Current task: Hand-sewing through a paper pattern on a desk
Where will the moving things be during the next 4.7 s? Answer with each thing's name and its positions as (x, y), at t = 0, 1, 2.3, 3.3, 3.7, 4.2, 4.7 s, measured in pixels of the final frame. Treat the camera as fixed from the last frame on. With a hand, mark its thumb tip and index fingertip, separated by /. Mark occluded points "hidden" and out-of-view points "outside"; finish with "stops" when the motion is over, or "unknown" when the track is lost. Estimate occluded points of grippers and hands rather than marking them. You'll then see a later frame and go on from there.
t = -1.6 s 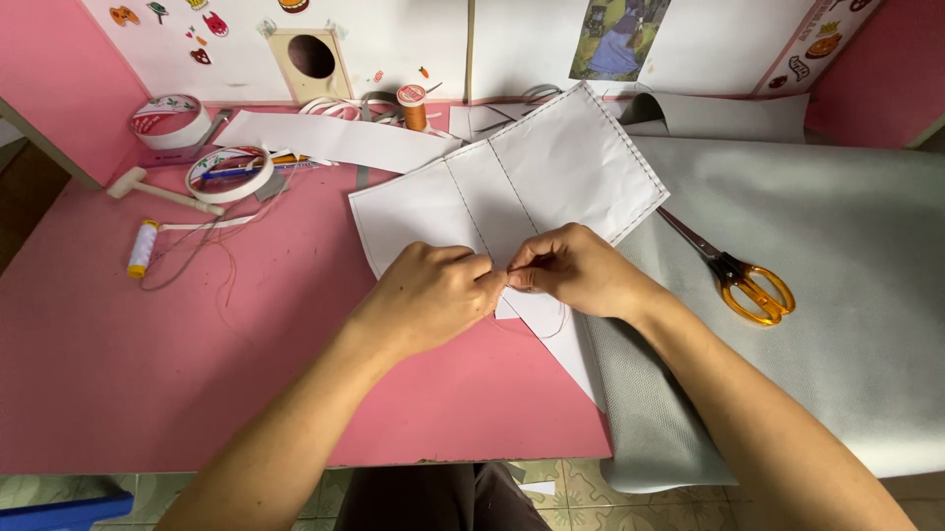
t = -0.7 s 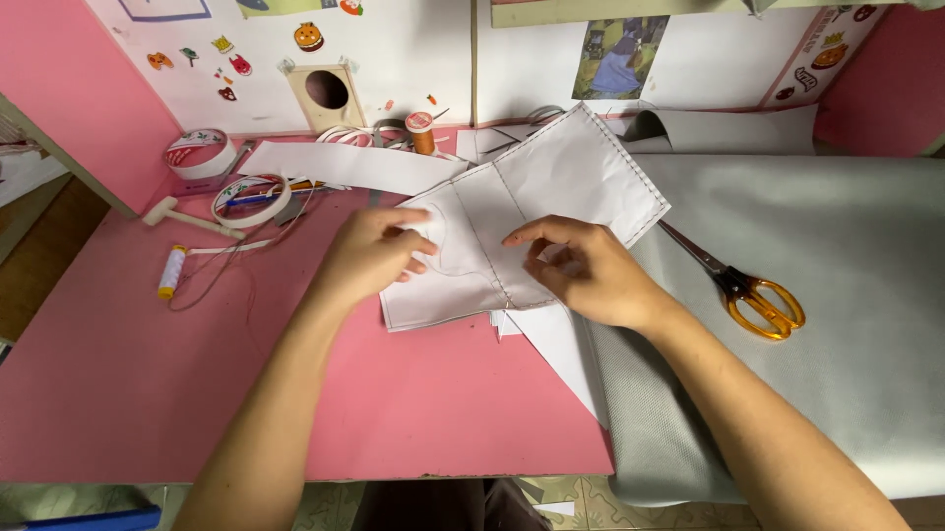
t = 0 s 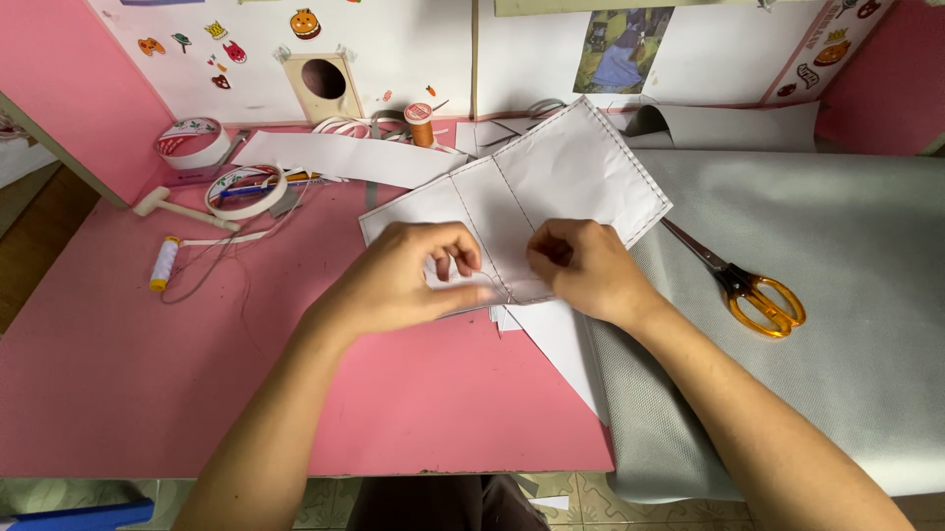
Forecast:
white paper pattern stitched to grey fabric: (505, 224) (496, 202) (480, 193) (504, 207) stops
sewing needle with orange thread: (529, 254) (571, 206) (589, 213) (543, 283) (548, 272) (584, 255) (554, 234)
left hand: (485, 295)/(476, 270) (453, 253)/(441, 254) (477, 271)/(490, 258) (500, 290)/(507, 284) (520, 299)/(508, 306) (502, 313)/(520, 262) (488, 305)/(495, 309)
right hand: (532, 262)/(530, 260) (574, 196)/(590, 219) (600, 208)/(580, 207) (542, 282)/(541, 270) (567, 275)/(560, 267) (594, 264)/(574, 219) (565, 228)/(561, 223)

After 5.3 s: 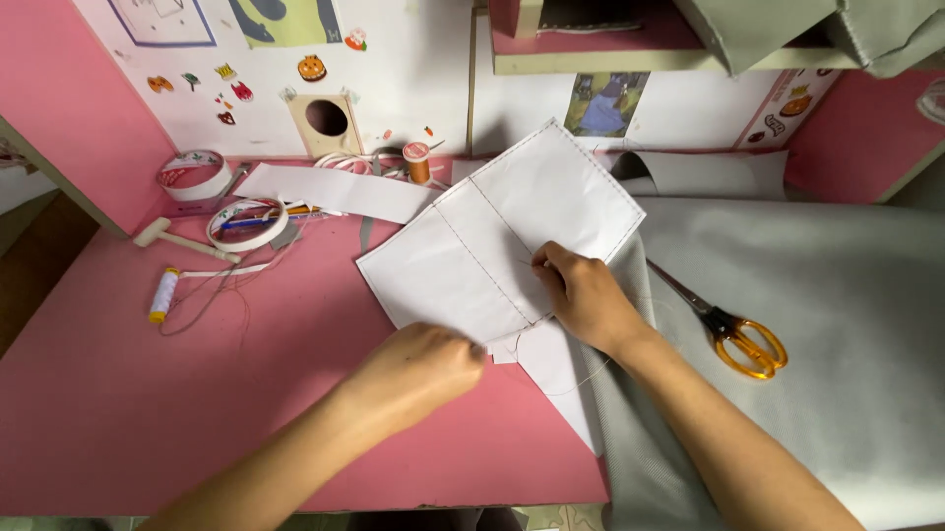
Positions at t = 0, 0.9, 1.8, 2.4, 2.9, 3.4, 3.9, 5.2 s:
sewing needle with orange thread: (527, 263) (541, 258) (532, 259) (508, 310) (506, 320) (507, 320) (510, 318) (515, 303)
left hand: (445, 362)/(460, 374) (485, 319)/(464, 253) (513, 338)/(517, 307) (474, 336)/(485, 344) (478, 335)/(479, 344) (472, 328)/(480, 338) (458, 325)/(470, 344) (485, 317)/(483, 319)
right hand: (543, 269)/(536, 270) (552, 266)/(548, 261) (554, 261)/(536, 251) (513, 308)/(512, 311) (512, 311)/(516, 317) (513, 312)/(515, 316) (516, 311)/(515, 315) (519, 297)/(517, 305)

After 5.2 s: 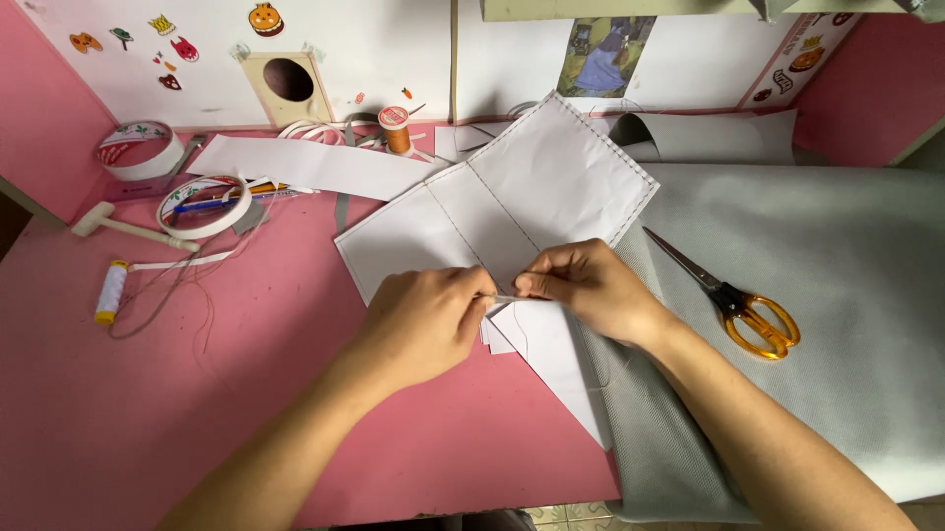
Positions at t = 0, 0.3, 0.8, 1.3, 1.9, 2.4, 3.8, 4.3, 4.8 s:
white paper pattern stitched to grey fabric: (484, 229) (480, 226) (485, 229) (481, 234) (480, 233) (483, 221) (511, 210) stops
sewing needle with orange thread: (512, 286) (520, 267) (503, 275) (502, 279) (499, 282) (506, 273) (509, 262) stops
left hand: (480, 305)/(478, 306) (470, 293)/(475, 301) (474, 289)/(490, 283) (479, 291)/(490, 283) (479, 294)/(492, 284) (473, 284)/(484, 289) (487, 268)/(502, 272) (476, 273)/(494, 270) (477, 278)/(495, 274)
right hand: (517, 280)/(515, 288) (534, 253)/(532, 264) (518, 268)/(519, 280) (520, 272)/(521, 279) (512, 280)/(514, 288) (568, 287)/(540, 253) (522, 274)/(503, 277) stops

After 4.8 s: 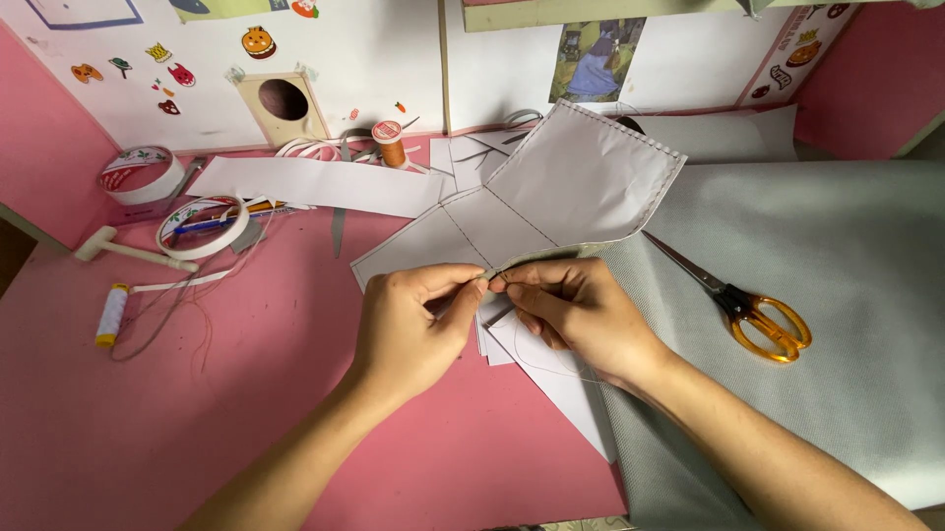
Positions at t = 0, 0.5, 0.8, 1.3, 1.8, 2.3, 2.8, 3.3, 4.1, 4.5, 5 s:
white paper pattern stitched to grey fabric: (499, 224) (498, 224) (484, 225) (478, 225) (479, 231) (485, 236) (482, 236) (501, 243) (496, 241) (494, 249) (498, 260)
sewing needle with orange thread: (496, 276) (499, 275) (504, 274) (506, 274) (513, 285) (527, 276) (521, 274) (588, 234) (635, 221) (939, 235) (741, 250)
left hand: (469, 291)/(487, 287) (474, 287)/(493, 286) (470, 294)/(494, 281) (474, 293)/(492, 287) (474, 300)/(496, 301) (462, 311)/(494, 314) (460, 302)/(490, 296) (480, 317)/(494, 318) (515, 354)/(519, 262) (494, 314)/(519, 310) (526, 350)/(529, 343)
right hand: (513, 288)/(495, 291) (510, 284)/(497, 290) (504, 283)/(493, 298) (509, 288)/(507, 304) (514, 296)/(512, 289) (530, 262)/(525, 276) (514, 287)/(512, 261) (615, 194)/(610, 200) (665, 157)/(661, 165) outside (757, 236)/(758, 172)

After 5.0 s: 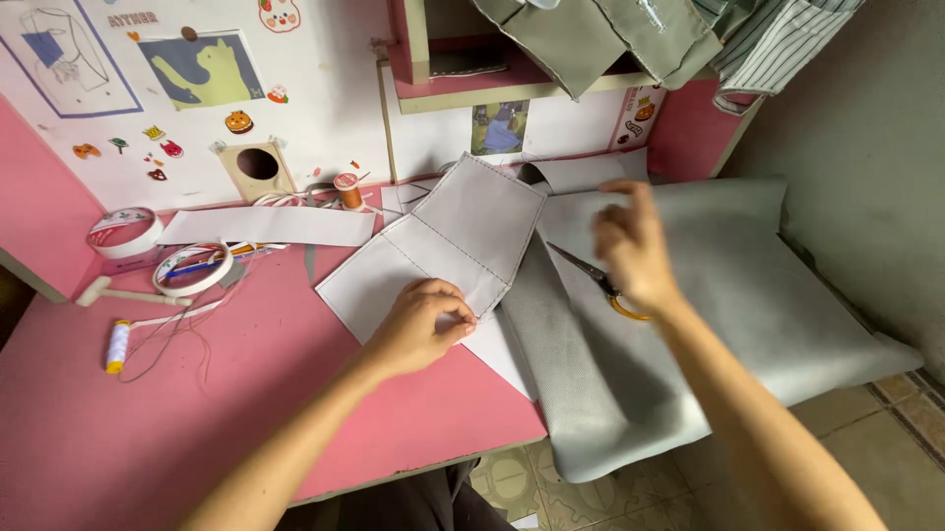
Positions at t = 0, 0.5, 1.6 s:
sewing needle with orange thread: (598, 240) (449, 263) (437, 317)
left hand: (467, 329)/(469, 325) (449, 328)/(443, 340) (428, 341)/(427, 327)
right hand: (605, 230)/(599, 190) (461, 272)/(461, 264) (442, 317)/(437, 318)

